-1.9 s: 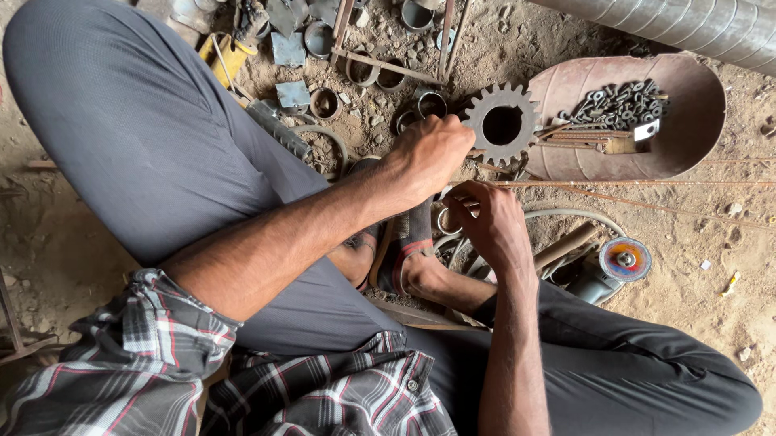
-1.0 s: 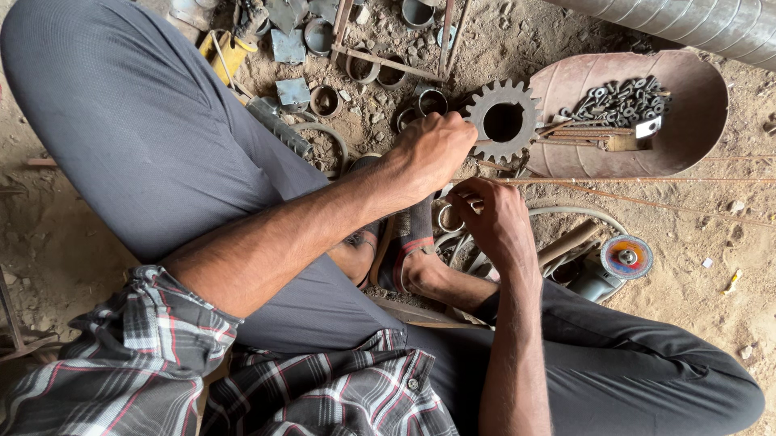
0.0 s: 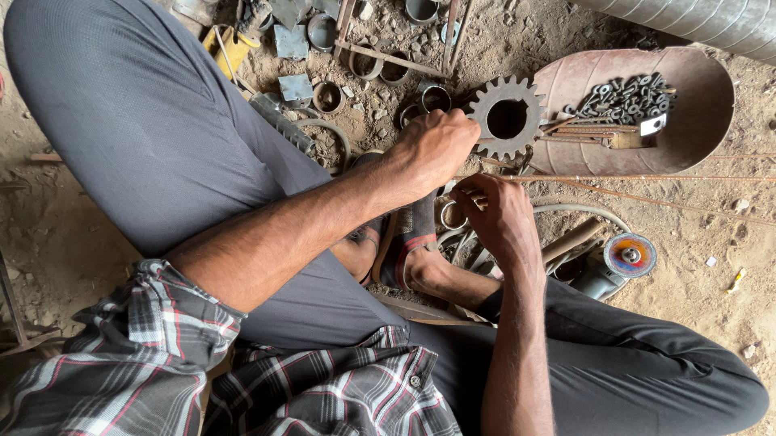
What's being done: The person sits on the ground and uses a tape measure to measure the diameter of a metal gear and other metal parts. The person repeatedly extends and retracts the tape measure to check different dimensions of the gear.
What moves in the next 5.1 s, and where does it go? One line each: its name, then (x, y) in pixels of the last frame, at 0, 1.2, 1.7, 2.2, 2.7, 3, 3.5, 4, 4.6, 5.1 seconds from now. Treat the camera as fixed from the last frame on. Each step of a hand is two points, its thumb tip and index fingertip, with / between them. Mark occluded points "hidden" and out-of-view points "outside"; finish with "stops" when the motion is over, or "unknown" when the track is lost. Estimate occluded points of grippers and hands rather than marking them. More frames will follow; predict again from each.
right hand: (453, 195)/(458, 189) (460, 191)/(466, 189) (462, 191)/(467, 189) (464, 191)/(470, 189) (463, 191)/(470, 188) (465, 193)/(470, 190) (465, 205)/(465, 202) (511, 180)/(505, 176) (456, 186)/(466, 185) (462, 180)/(467, 179)

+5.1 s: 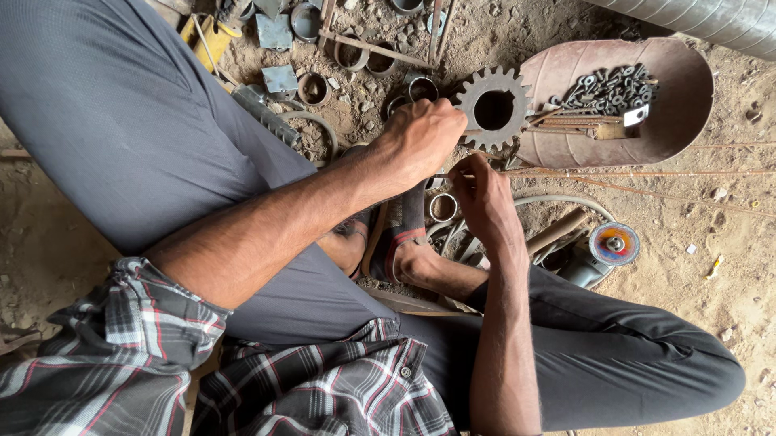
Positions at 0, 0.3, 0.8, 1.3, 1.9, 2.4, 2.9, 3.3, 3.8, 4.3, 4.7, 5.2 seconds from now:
short rusty metal rod piece: (473, 131) (473, 121) (473, 132) (469, 132) (470, 132) (470, 133) (465, 131) (460, 129) stops
left hand: (436, 137)/(439, 125) (431, 131)/(439, 116) (438, 133)/(438, 126) (432, 139)/(436, 126) (435, 138)/(437, 127) (436, 134)/(436, 127) (428, 132)/(432, 123) (420, 137)/(427, 124) (421, 130)/(425, 122) (422, 137)/(425, 123) (420, 137)/(424, 126) (422, 144)/(424, 127)
right hand: (452, 173)/(458, 172) (471, 165)/(475, 165) (481, 164)/(486, 168) (477, 162)/(482, 165) (472, 166)/(478, 166) (470, 167)/(476, 166) (473, 163)/(481, 164) (477, 160)/(484, 162) stops

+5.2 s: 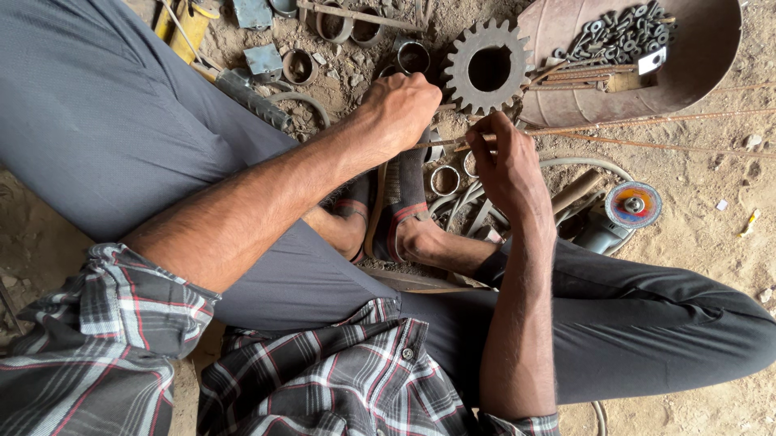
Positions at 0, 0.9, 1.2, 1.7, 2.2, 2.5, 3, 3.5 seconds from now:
long thin rusty metal rod: (580, 126) (581, 134) (581, 136) (571, 142) (572, 139) (574, 140) (571, 138) (579, 142)
small white chalk piece: hidden (493, 146) (421, 210) (379, 226) (372, 230) (407, 208) (413, 202) (402, 209)
left hand: (411, 124)/(412, 106) (423, 127)/(426, 126) (441, 151)/(452, 140) (447, 162)/(450, 145) (449, 152)/(453, 139) (453, 150)/(451, 137) (445, 161)/(447, 138) (441, 158)/(449, 142)
right hand: (469, 133)/(477, 134) (506, 140)/(493, 151) (430, 207)/(418, 212) (386, 223)/(377, 223) (384, 226)/(377, 225) (406, 209)/(399, 208) (413, 204)/(403, 206) (405, 208)/(398, 211)

